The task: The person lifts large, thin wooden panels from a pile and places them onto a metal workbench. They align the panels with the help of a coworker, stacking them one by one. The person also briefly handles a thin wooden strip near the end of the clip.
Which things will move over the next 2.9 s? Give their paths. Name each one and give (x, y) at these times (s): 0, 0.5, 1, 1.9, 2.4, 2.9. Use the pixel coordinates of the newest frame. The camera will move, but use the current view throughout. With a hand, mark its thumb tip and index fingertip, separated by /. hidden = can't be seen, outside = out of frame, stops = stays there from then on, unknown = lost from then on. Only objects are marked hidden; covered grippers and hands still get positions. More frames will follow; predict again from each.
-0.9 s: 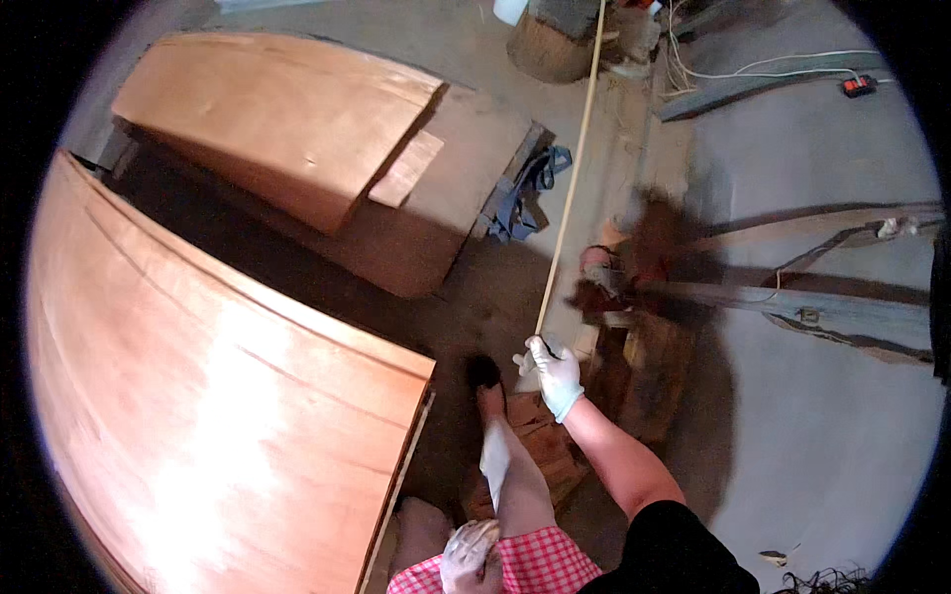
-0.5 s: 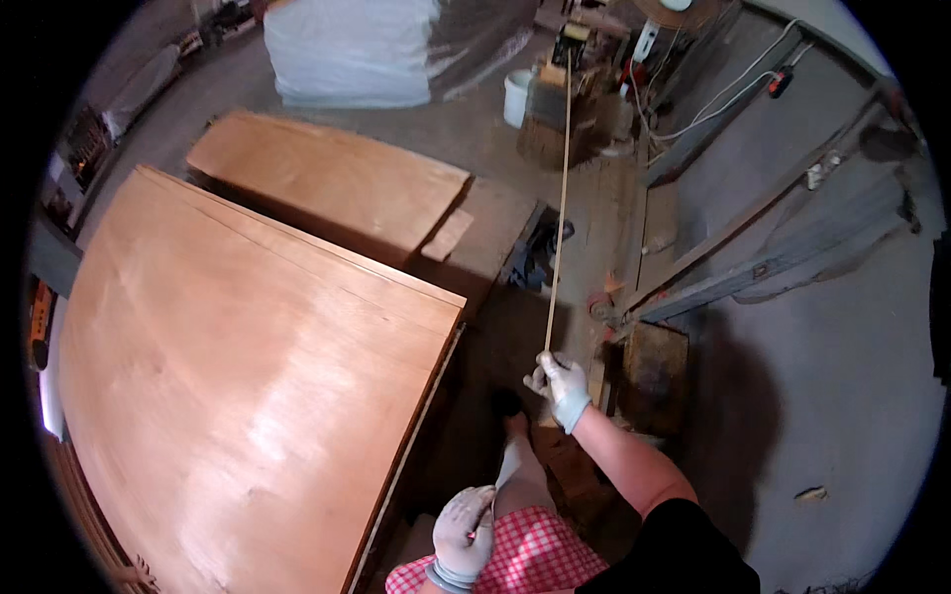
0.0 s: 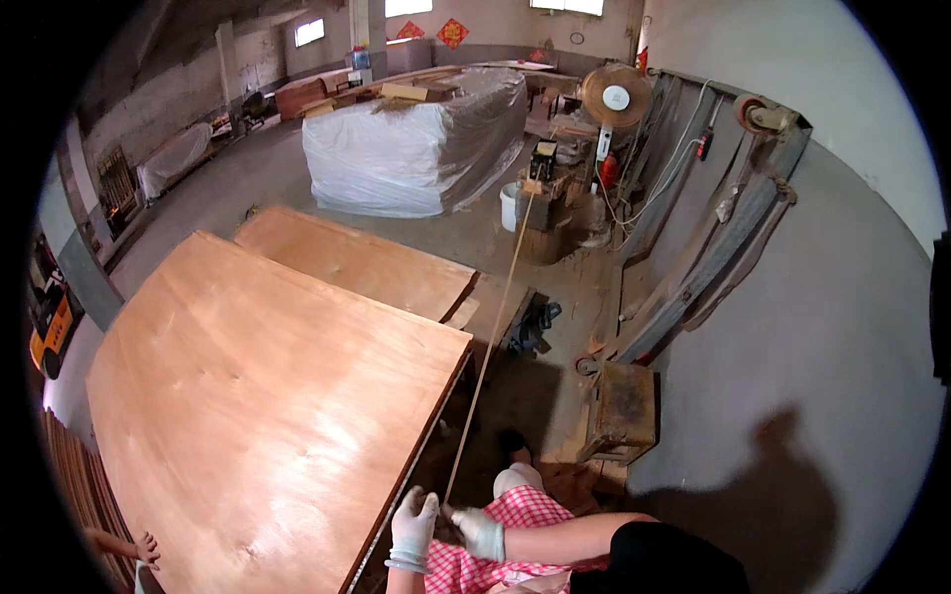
long thin tan strip: (492, 342) (456, 388) (431, 487) (432, 515) (456, 536) (420, 534)
left hand: (429, 500)/(420, 492) outside outside outside outside outside
right hand: (439, 506)/(433, 515) outside outside outside outside outside

